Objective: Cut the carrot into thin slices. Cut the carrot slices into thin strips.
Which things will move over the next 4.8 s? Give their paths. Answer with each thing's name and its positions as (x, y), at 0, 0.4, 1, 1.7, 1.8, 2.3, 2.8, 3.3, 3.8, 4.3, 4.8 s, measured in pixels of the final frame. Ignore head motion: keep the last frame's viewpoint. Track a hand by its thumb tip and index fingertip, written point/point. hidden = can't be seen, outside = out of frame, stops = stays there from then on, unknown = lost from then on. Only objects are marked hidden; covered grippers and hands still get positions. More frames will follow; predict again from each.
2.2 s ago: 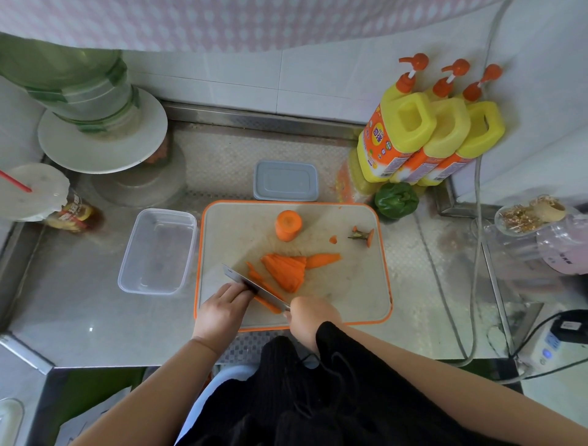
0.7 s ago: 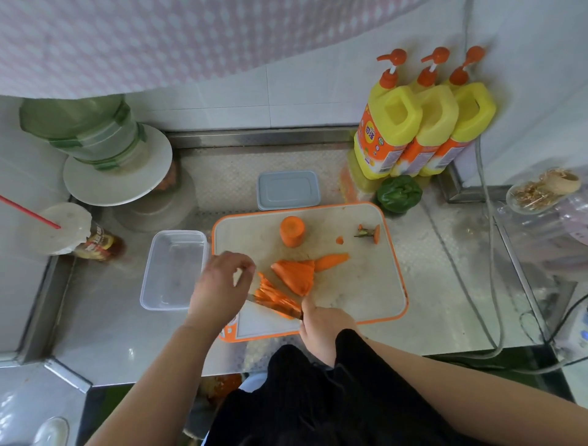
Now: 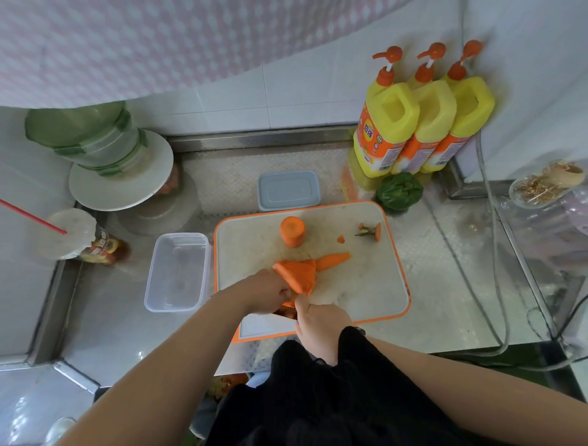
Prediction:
steel kitchen cleaver: (285, 314) (280, 283) (296, 268) (323, 247) (325, 246) (332, 248) (333, 249) (335, 249) (350, 244) (343, 254) (334, 259)
stack of carrot slices: (297, 274) (297, 274) (297, 274) (303, 276) (304, 276) (300, 282) (253, 239) (252, 239) (246, 239) stops
single long carrot slice: (332, 261) (332, 261) (332, 261) (332, 261) (332, 261) (332, 261) (332, 261) (332, 261) (334, 260) (268, 251) (247, 249)
left hand: (282, 289)/(273, 302) (236, 258)/(238, 252) (257, 306)/(257, 304) (290, 298)/(299, 260) (297, 286)/(308, 247) (296, 283)/(301, 262) (251, 248)/(244, 229) (254, 251)/(239, 221) (327, 262)/(322, 250) (254, 254)/(255, 248) (233, 259)/(229, 260)
right hand: (301, 315)/(300, 294) (309, 300)/(316, 300) (318, 289)/(328, 289) (339, 276)/(349, 280) (341, 275)/(351, 280) (349, 280)/(356, 283) (350, 280)/(358, 283) (353, 281)/(359, 283) (362, 278)/(370, 282) (357, 285)/(365, 287) (351, 289)/(359, 291)

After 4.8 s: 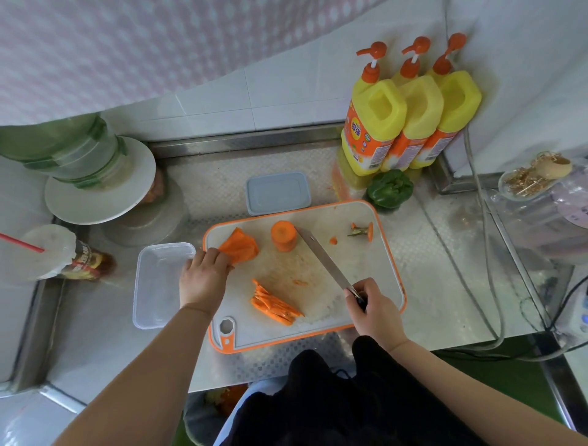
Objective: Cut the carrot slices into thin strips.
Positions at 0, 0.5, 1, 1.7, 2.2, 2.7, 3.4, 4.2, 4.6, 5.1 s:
steel kitchen cleaver: (327, 262) (323, 266) (320, 272) (312, 275) (309, 276) (307, 278) (297, 284) (295, 287) (297, 280) (293, 293)
bunch of finely cut carrot: (275, 306) (283, 313) (282, 306) (275, 295) (275, 295) (277, 290) (282, 289) (281, 285) (280, 289) (284, 280)
left hand: (224, 267)/(219, 269) (279, 327)/(283, 296) (282, 310)/(281, 297) (273, 308)/(240, 283) (222, 303)/(231, 286) (282, 293)/(264, 280) (283, 298)/(276, 296) (282, 298)/(275, 296) (282, 297)/(277, 296) (280, 300)/(275, 301)
right hand: (346, 292)/(354, 293) (345, 295)/(354, 297) (341, 297)/(351, 297) (336, 296)/(342, 292) (334, 296)/(340, 293) (334, 298)/(339, 297) (322, 298)/(328, 303) (321, 301)/(328, 305) (320, 297)/(331, 303) (313, 303)/(323, 310)

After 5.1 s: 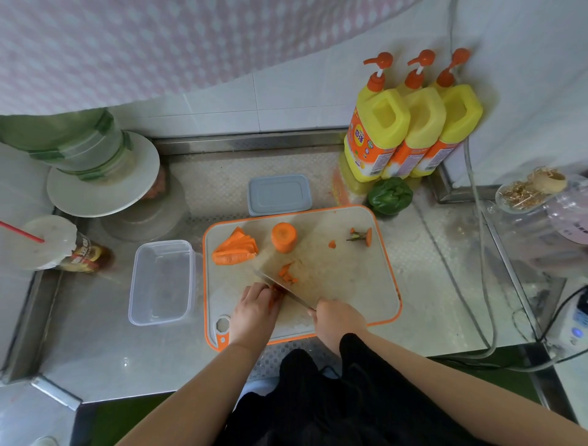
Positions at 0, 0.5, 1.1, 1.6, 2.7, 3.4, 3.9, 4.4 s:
steel kitchen cleaver: (290, 294) (285, 295) (283, 283) (275, 295) (266, 292) (264, 300) (262, 293) (258, 300)
left hand: (277, 300)/(272, 301) (276, 304)/(271, 305) (275, 304)/(274, 304) (271, 303)/(266, 303) (270, 307)/(269, 309) (265, 313)/(265, 312) stops
right hand: (310, 305)/(319, 312) (309, 308)/(317, 312) (306, 299)/(317, 309) (305, 312)/(306, 313) (293, 312)/(302, 316) (295, 318)/(298, 317) (286, 307)/(300, 314) (288, 319)/(294, 316)

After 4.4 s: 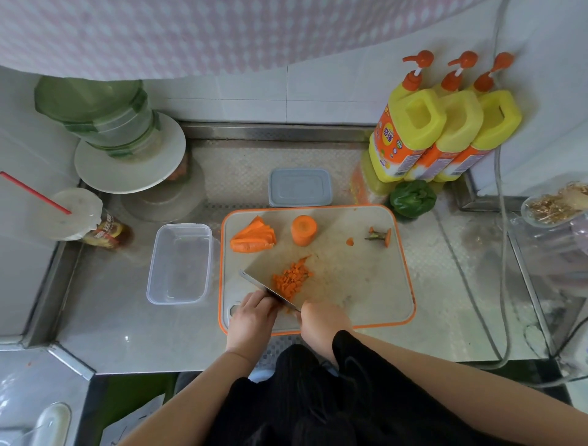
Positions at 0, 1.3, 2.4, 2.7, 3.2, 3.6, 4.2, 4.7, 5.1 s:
steel kitchen cleaver: (273, 291) (268, 293) (267, 297) (262, 294) (293, 258) (307, 256) (313, 262) (312, 277) (288, 294)
left hand: (276, 305)/(278, 305) (268, 315)/(268, 314) (260, 314)/(264, 311) (259, 312)/(263, 314) (273, 316)/(288, 298) (274, 302)/(285, 278) (277, 288)/(281, 284) (248, 284)/(257, 267) (227, 274)/(231, 268)
right hand: (302, 312)/(307, 310) (295, 310)/(307, 315) (291, 313)/(303, 318) (289, 311)/(299, 316) (305, 285)/(318, 305) (317, 281)/(332, 301) (329, 285)/(342, 304) (344, 297)/(354, 296) (314, 306)/(327, 317)

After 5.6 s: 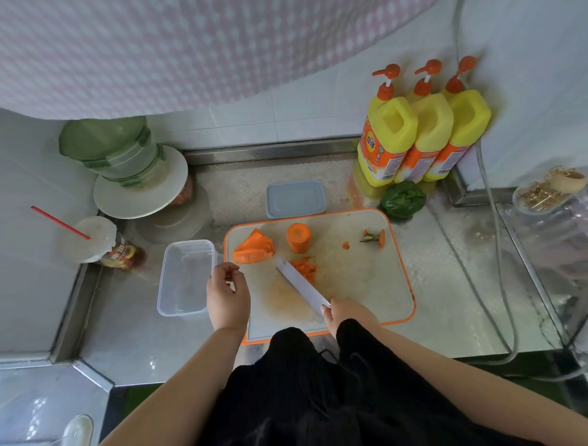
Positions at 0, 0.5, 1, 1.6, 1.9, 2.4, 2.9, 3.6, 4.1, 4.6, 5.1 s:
steel kitchen cleaver: (304, 287) (326, 276) (322, 275) (341, 282) (350, 289) (358, 284) (358, 254) (352, 245) (349, 249) (350, 247) (319, 269)
bunch of finely cut carrot: (304, 270) (324, 263) stops
stack of carrot slices: (254, 246) (254, 246) (254, 246) (254, 246) (254, 246) (254, 246) (254, 246) (260, 246) (259, 245) (291, 275) (300, 297)
left hand: (234, 275)/(238, 268) (245, 274)/(250, 267) (251, 268)/(259, 265) (266, 267)/(283, 253) (331, 284)/(340, 278) (312, 243)/(312, 258) (291, 248)/(296, 241) (257, 258)/(248, 239) (257, 259)/(246, 244) (282, 274)/(288, 267) (295, 304)/(300, 279)
right hand: (326, 301)/(333, 309) (348, 294)/(356, 298) (344, 290)/(353, 295) (380, 308)/(394, 304) (377, 310)/(385, 299) (390, 300)/(399, 306) (379, 271)/(387, 283) (368, 270)/(378, 282) (367, 275)/(378, 288) (368, 277)/(379, 289) (347, 290)/(359, 298)

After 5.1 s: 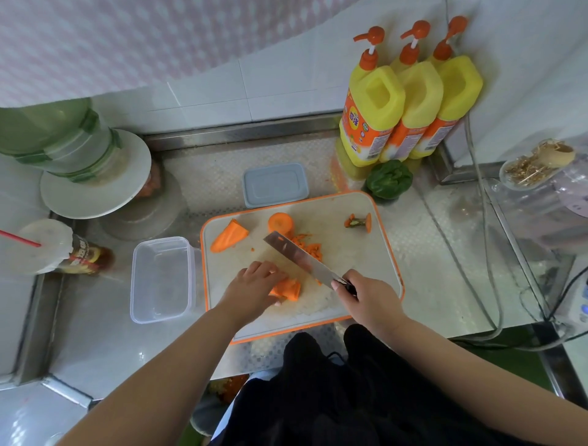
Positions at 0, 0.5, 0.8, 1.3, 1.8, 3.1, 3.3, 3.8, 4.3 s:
steel kitchen cleaver: (305, 261) (298, 268) (290, 274) (285, 282) (283, 282) (278, 280) (276, 275) (274, 273) (274, 282)
stack of carrot slices: (286, 290) (284, 295) (282, 299) (279, 297) stops
left hand: (281, 298)/(285, 272) (265, 313)/(276, 289) (267, 312)/(277, 287) (250, 295)/(269, 291) (265, 295)/(267, 291) (274, 292)/(272, 290) stops
right hand: (335, 282)/(347, 289) (325, 285)/(335, 283) (317, 290)/(327, 294) (314, 297)/(323, 303) (312, 299)/(319, 304) (313, 303)/(313, 305) (317, 303)/(312, 301) (298, 290)/(311, 295) (310, 303)/(312, 311)

